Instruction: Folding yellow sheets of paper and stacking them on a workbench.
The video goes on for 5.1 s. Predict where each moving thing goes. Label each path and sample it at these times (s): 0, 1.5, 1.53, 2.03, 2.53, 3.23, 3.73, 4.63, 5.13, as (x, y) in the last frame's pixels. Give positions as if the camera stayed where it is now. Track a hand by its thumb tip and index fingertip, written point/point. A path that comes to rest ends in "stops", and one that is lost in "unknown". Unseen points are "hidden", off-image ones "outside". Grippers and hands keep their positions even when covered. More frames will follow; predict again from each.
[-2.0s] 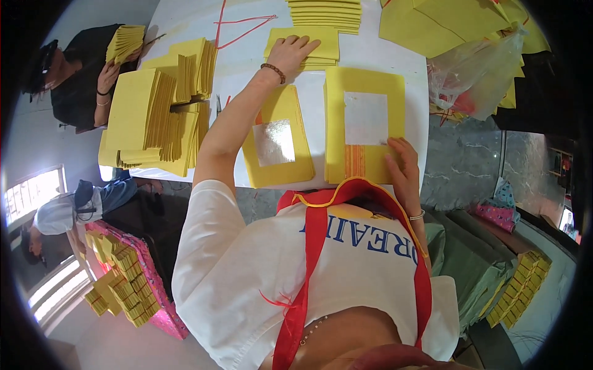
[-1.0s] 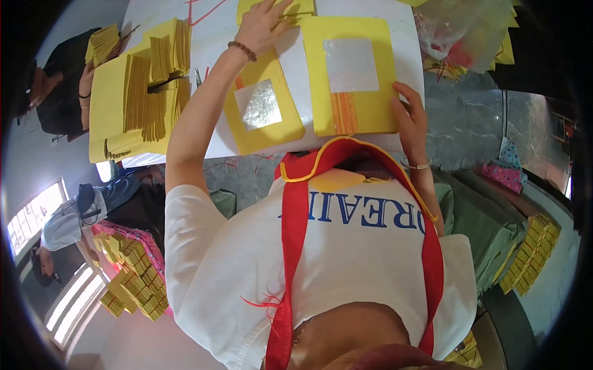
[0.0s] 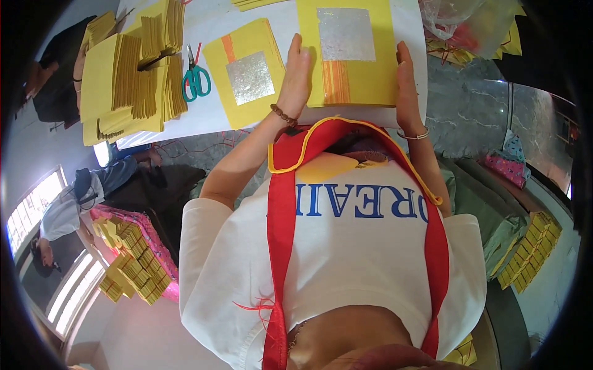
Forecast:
left hand: (313, 57)/(299, 37) (320, 77)/(318, 73) (319, 77)/(318, 73) (316, 78)/(316, 77) (325, 99)/(345, 82) (324, 98)/(341, 78) (318, 77)/(331, 66) (323, 86)/(332, 74) (326, 81)/(334, 52)
right hand: (406, 69)/(396, 50) (389, 72)/(383, 60) (387, 73)/(384, 59) (376, 86)/(388, 50) (379, 68)/(383, 51) (386, 59)/(381, 51) (384, 66)/(383, 53) (392, 64)/(386, 51) (379, 69)/(389, 44)

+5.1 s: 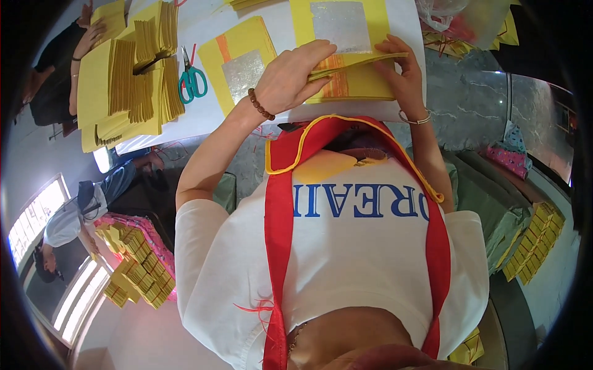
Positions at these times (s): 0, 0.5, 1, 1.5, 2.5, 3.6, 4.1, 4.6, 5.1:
bunch of yellow sheets with silver foil: (343, 43) (344, 46) (346, 49) (348, 59) (355, 55) (348, 54) stops
left hand: (324, 77)/(331, 46) (311, 69)/(322, 49) (317, 94)/(331, 72) (323, 94)/(332, 71) (319, 58)/(315, 53) (356, 57)/(357, 24) (358, 71)/(357, 37) (353, 81)/(360, 55) (354, 73)/(360, 49)
right hand: (377, 63)/(386, 37) (378, 63)/(385, 39) (386, 81)/(382, 63) (382, 96)/(379, 81) (384, 65)/(386, 48) (376, 55)/(380, 39) (366, 74)/(379, 45) (356, 102)/(364, 65) (366, 89)/(368, 64)

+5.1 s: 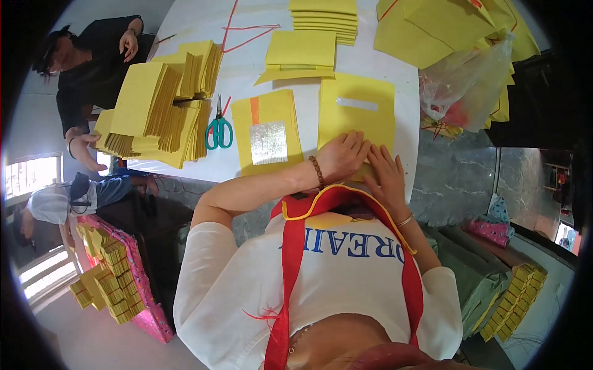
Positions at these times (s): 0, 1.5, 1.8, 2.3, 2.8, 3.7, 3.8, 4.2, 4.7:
pile of folded yellow paper: (300, 54) (300, 54) (305, 57) (306, 55) (308, 50) (312, 51) (311, 53) (315, 53) (317, 44)
bunch of yellow sheets with silver foil: (356, 141) (304, 50) (307, 52) hidden hidden hidden hidden hidden hidden
left hand: (358, 159)/(367, 139) (298, 62)/(312, 45) (305, 70)/(312, 54) (285, 50)/(269, 55) (293, 57)/(286, 42) (297, 66)/(286, 52) (295, 65)/(282, 53) (297, 61)/(282, 52) (300, 47)/(286, 43)
right hand: (366, 174)/(371, 152) (342, 44)/(332, 45) (330, 52)/(334, 49) (330, 56)/(333, 54) (339, 60)/(335, 49) (334, 62)/(332, 58) (331, 61)/(333, 58) (329, 54)/(339, 53) (332, 43)/(345, 47)

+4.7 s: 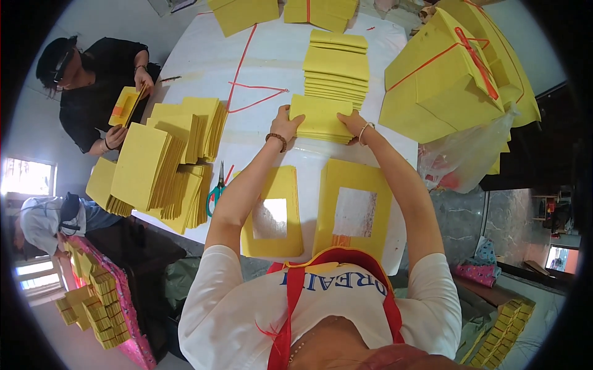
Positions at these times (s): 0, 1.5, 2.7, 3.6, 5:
pile of folded yellow paper: (322, 117) (322, 102) (322, 104) (322, 106) hidden
left hand: (304, 116)/(289, 107) (304, 98)/(292, 96) (312, 125)/(322, 108) (309, 124)/(316, 99) (319, 190)/(324, 174)
right hand: (335, 112)/(346, 114) (341, 97)/(353, 91) (333, 133)/(333, 111) (388, 132)/(382, 118) (389, 201)/(382, 182)

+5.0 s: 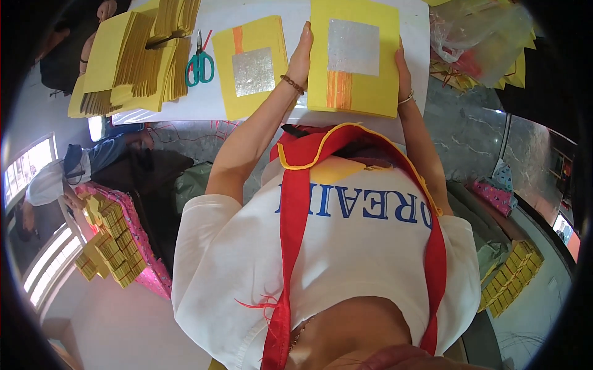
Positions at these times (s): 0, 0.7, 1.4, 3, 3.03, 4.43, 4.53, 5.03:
left hand: (307, 28)/(315, 20) (322, 108)/(339, 86) (327, 88)/(325, 82) (326, 80)/(323, 83) (325, 80)/(323, 83) (326, 95)/(331, 90) (326, 95)/(331, 88) (324, 82)/(329, 75)
right hand: (398, 48)/(389, 32) (373, 109)/(376, 80) (376, 115)/(378, 81) (379, 108)/(380, 76) (379, 108)/(380, 76) (385, 99)/(384, 70) stops

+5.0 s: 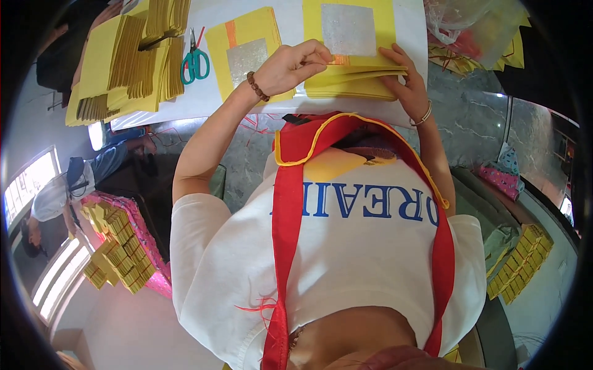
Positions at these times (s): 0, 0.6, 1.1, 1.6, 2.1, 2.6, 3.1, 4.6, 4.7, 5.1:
bunch of yellow sheets with silver foil: (350, 36) (350, 37) (350, 36) (350, 36) (351, 36) (351, 35) (350, 38) (352, 39) (353, 41) (355, 63)
left hand: (322, 67)/(327, 60) (326, 74)/(327, 71) (324, 69)/(326, 59) (325, 74)/(330, 72) (325, 65)/(327, 60) (323, 58)/(325, 51) (322, 95)/(340, 76) (306, 61)/(330, 44) (304, 60)/(330, 45) (313, 83)/(326, 73)
right hand: (385, 77)/(384, 50) (384, 72)/(385, 49) (385, 71)/(385, 49) (382, 82)/(387, 48) (384, 67)/(388, 47) (382, 62)/(387, 45) (384, 54)/(382, 47) (388, 61)/(394, 42) (389, 60)/(395, 40) (381, 99)/(378, 83)

